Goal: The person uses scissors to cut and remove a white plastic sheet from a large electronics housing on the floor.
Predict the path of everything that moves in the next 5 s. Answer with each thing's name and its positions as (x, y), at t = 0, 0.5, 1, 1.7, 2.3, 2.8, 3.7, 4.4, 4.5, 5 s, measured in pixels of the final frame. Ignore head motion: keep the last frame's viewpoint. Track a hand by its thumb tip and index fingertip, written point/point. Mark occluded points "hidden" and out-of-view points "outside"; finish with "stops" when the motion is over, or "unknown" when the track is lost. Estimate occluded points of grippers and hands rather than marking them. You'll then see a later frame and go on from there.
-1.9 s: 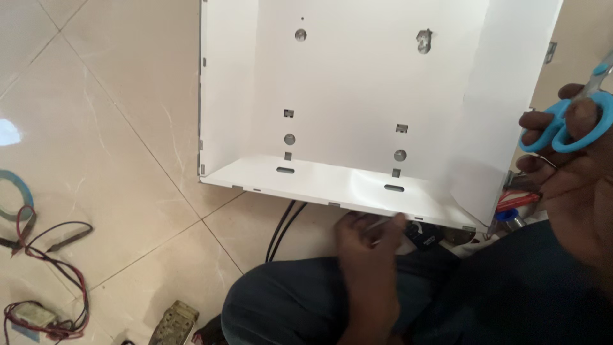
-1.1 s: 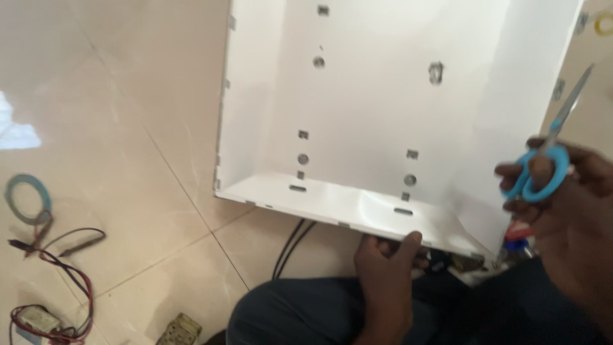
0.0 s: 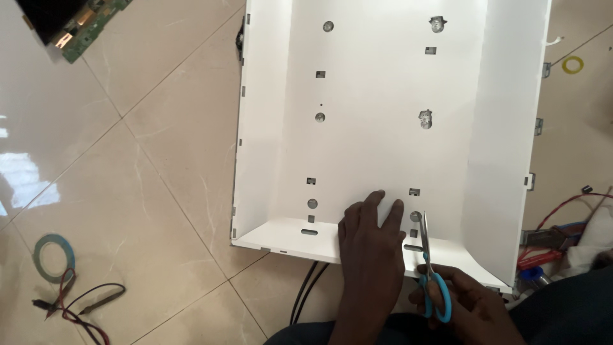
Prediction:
blue-handled scissors: (430, 271) (429, 272) (427, 271) (427, 270) (425, 269) (423, 267) (427, 266) (429, 264) (433, 266) (441, 244)
left hand: (403, 237)/(397, 205) (402, 239)/(394, 207) (402, 239)/(395, 208) (402, 239)/(396, 210) (399, 237)/(395, 208) (398, 237)/(394, 210) (395, 238)/(394, 209) (395, 239)/(393, 209) (399, 238)/(392, 210) (410, 222)/(398, 208)
right hand: (434, 279)/(426, 273) (435, 287)/(427, 278) (432, 282)/(424, 277) (432, 282)/(424, 277) (428, 275)/(419, 275) (427, 279)/(416, 271) (430, 272)/(420, 273) (432, 274)/(427, 274) (441, 269)/(429, 273) (439, 251)/(434, 248)

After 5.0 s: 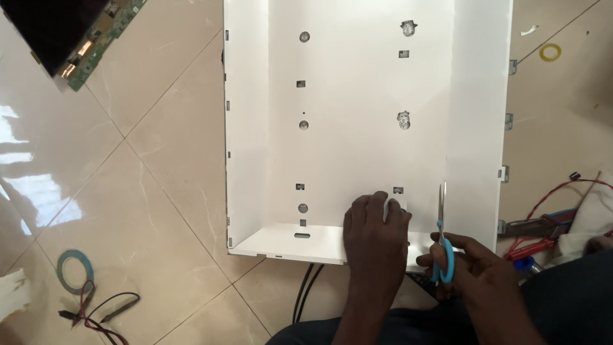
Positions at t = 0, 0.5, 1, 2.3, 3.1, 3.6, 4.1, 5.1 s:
blue-handled scissors: (442, 237) (450, 237) (462, 218) (423, 244) (429, 242) (453, 210) (458, 217) (452, 215)
left hand: (407, 217)/(395, 204) (397, 221)/(400, 200) (402, 212)/(402, 206) (397, 209)/(397, 200) stops
right hand: (440, 244)/(436, 242) (454, 247)/(454, 242) (463, 222)/(473, 234) (433, 253)/(421, 253) (439, 251)/(429, 256) (453, 219)/(461, 222) (465, 226)/(472, 231) (461, 225)/(471, 231)

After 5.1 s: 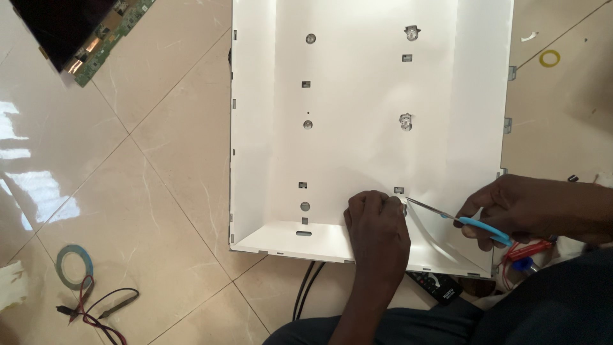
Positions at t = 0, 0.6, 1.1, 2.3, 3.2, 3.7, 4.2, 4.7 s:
blue-handled scissors: (457, 219) (458, 218) (459, 215) (456, 211) (453, 205) (458, 198) (453, 200) (457, 207)
left hand: (402, 210)/(400, 207) (402, 211)/(401, 206) (402, 212)/(401, 207) (399, 212)/(399, 208) (399, 214)/(398, 209) (417, 212)/(395, 207) (398, 202)/(393, 206) (398, 203)/(395, 206)
right hand: (465, 229)/(475, 235) (462, 228)/(475, 234) (466, 226)/(475, 229) (469, 221)/(481, 227) (463, 217)/(475, 220) (463, 216)/(476, 207) (462, 220)/(481, 212) (467, 234)/(477, 212)

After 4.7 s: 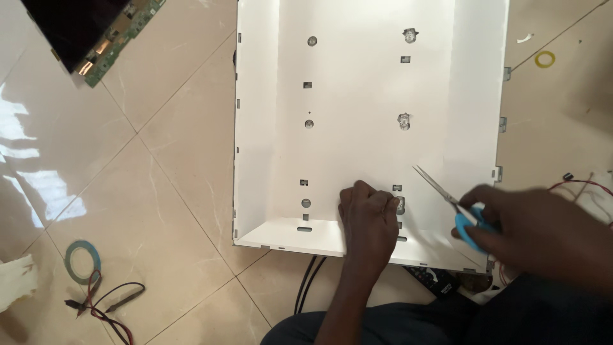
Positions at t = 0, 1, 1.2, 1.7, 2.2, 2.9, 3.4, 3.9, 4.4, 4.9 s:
blue-handled scissors: (454, 205) (434, 256) (436, 255) (421, 256) (417, 250) (416, 248) (416, 246) (413, 247) (415, 247) (425, 254)
right hand: (463, 231)/(474, 210) (433, 281)/(454, 269) (439, 286)/(459, 266) (419, 279)/(435, 266) (415, 268)/(430, 253) (410, 262)/(423, 246) (414, 262)/(426, 250) (405, 261)/(424, 251) (410, 258)/(421, 250) (426, 274)/(444, 267)

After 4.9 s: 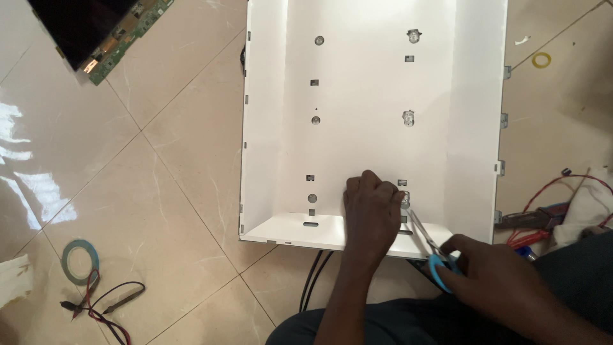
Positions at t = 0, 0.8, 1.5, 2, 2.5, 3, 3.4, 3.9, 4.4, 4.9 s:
blue-handled scissors: (432, 249) (446, 165) (436, 175) (424, 174) (418, 172) (425, 174) (429, 169) (421, 174) (419, 180) (484, 151)
small white plastic scrap: hidden (400, 199) hidden hidden hidden hidden hidden hidden hidden (271, 225)
left hand: (404, 194)/(396, 196) (408, 201)/(401, 197) (397, 201)/(398, 193) (395, 201)/(398, 193) (396, 201)/(397, 193) (395, 201)/(396, 194) (396, 201)/(396, 194) (395, 201)/(398, 195) (396, 201)/(398, 195) (277, 217)/(278, 207)
right hand: (433, 269)/(451, 262) (491, 167)/(449, 154) (485, 176)/(439, 160) (477, 168)/(422, 159) (465, 150)/(422, 151) (469, 162)/(426, 156) (481, 157)/(432, 152) (470, 174)/(420, 161) (462, 168)/(429, 157) (454, 156)/(422, 143)

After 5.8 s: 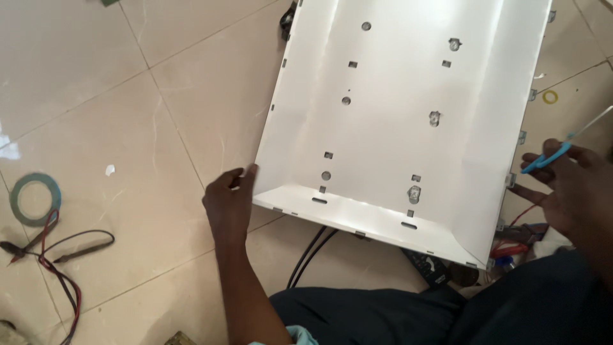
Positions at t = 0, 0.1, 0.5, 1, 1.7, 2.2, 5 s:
blue-handled scissors: (565, 146) (561, 140) (566, 133) (569, 130) (569, 131) (583, 131) (472, 177)
large TV housing with white lining: (397, 123) (396, 122) (400, 94) (402, 89) (402, 121) (399, 138) (403, 134)
left hand: (255, 170)/(244, 174) (266, 176)/(249, 171) (265, 181)/(250, 171) (268, 194)/(257, 192) (280, 200)/(267, 203) (283, 204)/(264, 195) (314, 244)/(305, 236)
right hand: (548, 146)/(551, 147) (545, 145)/(546, 146) (549, 144)/(551, 137) (551, 139)/(556, 141) (548, 144)/(561, 138) (560, 138)/(581, 133) (456, 201)/(451, 192)

